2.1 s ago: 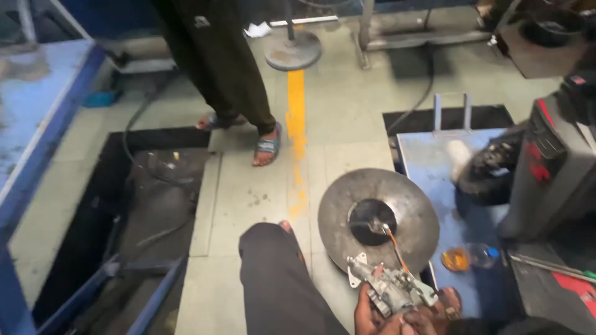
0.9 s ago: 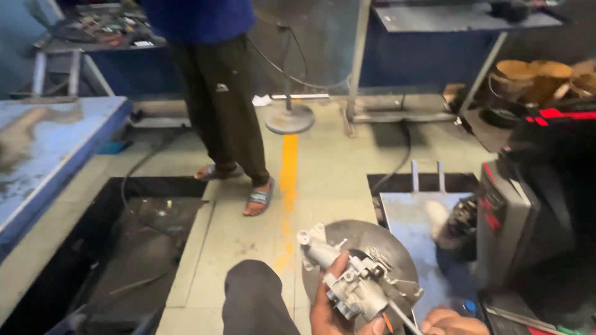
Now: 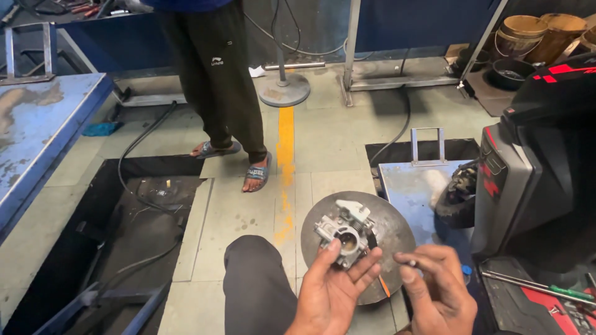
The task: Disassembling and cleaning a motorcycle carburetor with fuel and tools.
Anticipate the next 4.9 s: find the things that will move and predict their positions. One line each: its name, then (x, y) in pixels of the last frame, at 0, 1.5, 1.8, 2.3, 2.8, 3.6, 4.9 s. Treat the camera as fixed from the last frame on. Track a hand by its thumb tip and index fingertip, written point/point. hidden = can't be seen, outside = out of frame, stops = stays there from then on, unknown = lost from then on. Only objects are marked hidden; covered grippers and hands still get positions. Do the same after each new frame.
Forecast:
silver metal carburetor body: (346, 236) (339, 268) (316, 245) (372, 278) (348, 285) (327, 224) (371, 225)
L-shaped metal hex key: (408, 262) hidden (378, 276) hidden hidden (414, 296) (370, 244)
left hand: (333, 245)/(345, 235) (356, 288)/(315, 245) (339, 265)/(290, 219) (357, 300)/(361, 272) (352, 308)/(331, 278) (356, 237)/(353, 222) (365, 238)/(362, 216)
right hand: (407, 266)/(406, 255) (364, 283)/(359, 269) (368, 275)/(364, 264) unknown

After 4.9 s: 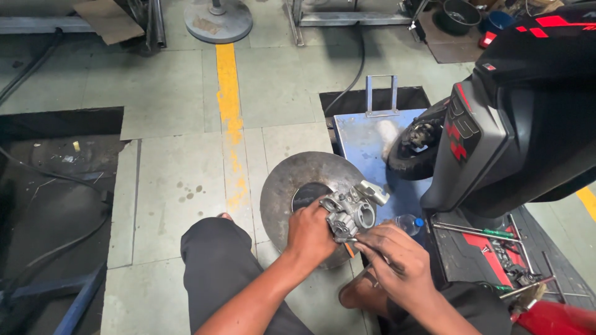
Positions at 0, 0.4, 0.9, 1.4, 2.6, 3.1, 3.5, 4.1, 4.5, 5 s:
silver metal carburetor body: (350, 212) (354, 218) (351, 213) (353, 215) (346, 265) (326, 297) (311, 321) outside outside (335, 302)
L-shaped metal hex key: (356, 242) (356, 247) (356, 240) (376, 245) hidden hidden hidden hidden hidden (365, 305)
left hand: (345, 226)/(341, 203) (353, 243)/(344, 223) (335, 238)/(333, 213) (344, 252)/(345, 192) (350, 259)/(352, 242) unknown
right hand: (361, 248)/(362, 236) (365, 253)/(363, 242) (360, 249)/(362, 240) (371, 248)/(375, 242) (363, 288)/(370, 273) outside outside outside outside (384, 321)/(371, 306)

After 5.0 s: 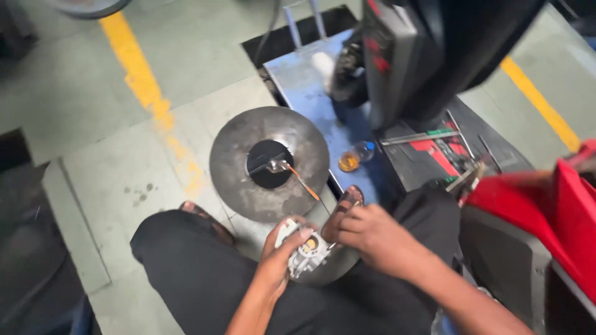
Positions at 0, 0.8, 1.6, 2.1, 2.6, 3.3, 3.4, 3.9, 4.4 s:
silver metal carburetor body: (305, 252) (327, 225) (300, 239) (283, 251) (301, 269) (315, 269) (315, 269) (321, 270) (337, 269)
L-shaped metal hex key: (332, 246) hidden hidden (345, 242) (339, 274) (345, 274) (346, 274) (352, 280) hidden
left hand: (305, 236)/(304, 225) (322, 255)/(298, 216) (269, 232)/(302, 224) (267, 280)/(274, 213) (308, 327)/(278, 223) (322, 326)/(296, 221) (324, 326)/(300, 222) (329, 325)/(310, 222) (347, 323)/(331, 221)
right hand: (353, 252)/(337, 244) (344, 208)/(331, 204) (320, 205)/(312, 209) (366, 243)/(346, 227) (363, 287)/(344, 268) (370, 283)/(348, 264) (370, 284)/(353, 266) (363, 290)/(353, 278) (377, 287)/(374, 282)

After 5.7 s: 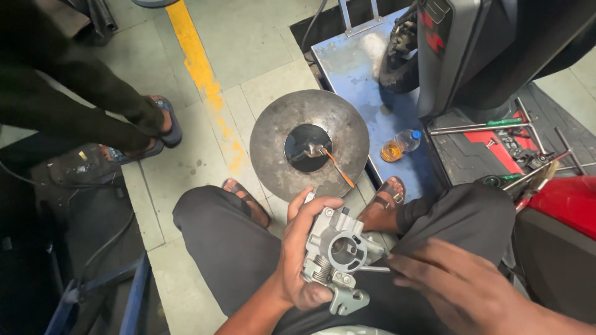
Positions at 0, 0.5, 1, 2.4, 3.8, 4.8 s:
silver metal carburetor body: (337, 252) (339, 256) (339, 258) (328, 255) (348, 285) (348, 288)
L-shaped metal hex key: (374, 269) (375, 276) (376, 274) (374, 267) (352, 252) (353, 252)
left hand: (326, 297)/(334, 202) (324, 299)/(340, 208) (341, 313)/(326, 206) (330, 305)/(313, 205) (315, 243)/(357, 251) (324, 256)/(354, 267)
right hand: (421, 287)/(395, 259) (415, 291)/(404, 264) (416, 294)/(399, 268) (396, 292)/(390, 271) (356, 260)/(347, 258) (351, 273)/(356, 271)

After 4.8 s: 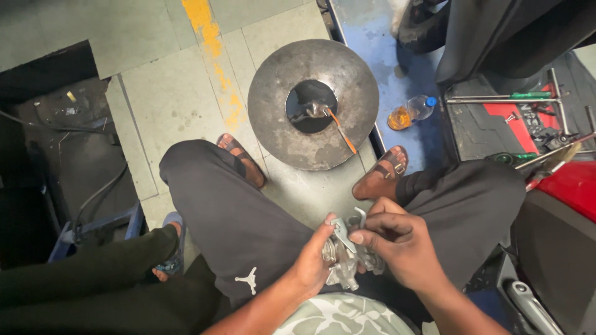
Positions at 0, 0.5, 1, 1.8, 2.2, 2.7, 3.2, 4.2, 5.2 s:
silver metal carburetor body: (349, 253) (340, 236) (338, 238) (337, 236) (340, 237) (337, 232) (314, 226) (303, 228) (315, 238)
L-shaped metal hex key: (360, 219) (371, 234) (368, 242) (361, 234) (363, 234) (360, 238) (341, 239) (337, 240) (351, 251)
left hand: (329, 220)/(357, 233) (310, 201)/(354, 216) (306, 203)/(351, 216) (308, 205)/(348, 212) (310, 204)/(349, 212) (310, 205)/(346, 214) (328, 252)/(295, 194) (311, 260)/(284, 194) (311, 275)/(318, 198)
right hand: (356, 239)/(361, 238) (392, 251)/(381, 224) (390, 252)/(395, 238) (391, 247)/(396, 241) (392, 244)/(395, 240) (385, 253)/(392, 246) (355, 263)/(358, 246) (358, 251)/(349, 245) (371, 253)/(367, 247)

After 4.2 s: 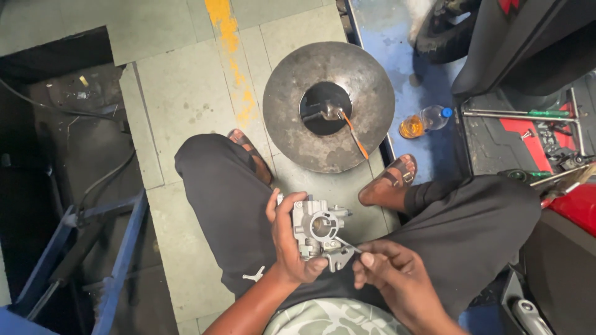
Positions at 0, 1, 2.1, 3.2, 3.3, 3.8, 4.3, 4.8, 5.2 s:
silver metal carburetor body: (318, 232) (331, 243) (327, 243) (319, 221) (318, 222) (314, 219) (320, 213) (317, 225) (312, 229)
L-shaped metal hex key: (348, 246) (362, 258) (356, 257) (337, 225) (335, 225) (335, 222) hidden hidden hidden
left hand: (326, 265)/(299, 196) (326, 281)/(334, 203) (333, 283)/(321, 201) (324, 207)/(307, 197) (325, 210)/(306, 199) (324, 211)/(300, 201) (324, 247)/(310, 186) (317, 246)/(303, 196) (316, 242)/(300, 205)
right hand: (369, 258)/(360, 251) (383, 261)/(379, 255) (371, 265)/(368, 257) (333, 250)/(344, 216) (339, 247)/(342, 215) (347, 240)/(342, 215) (349, 232)/(339, 212) (350, 236)/(336, 207) (344, 237)/(334, 216)

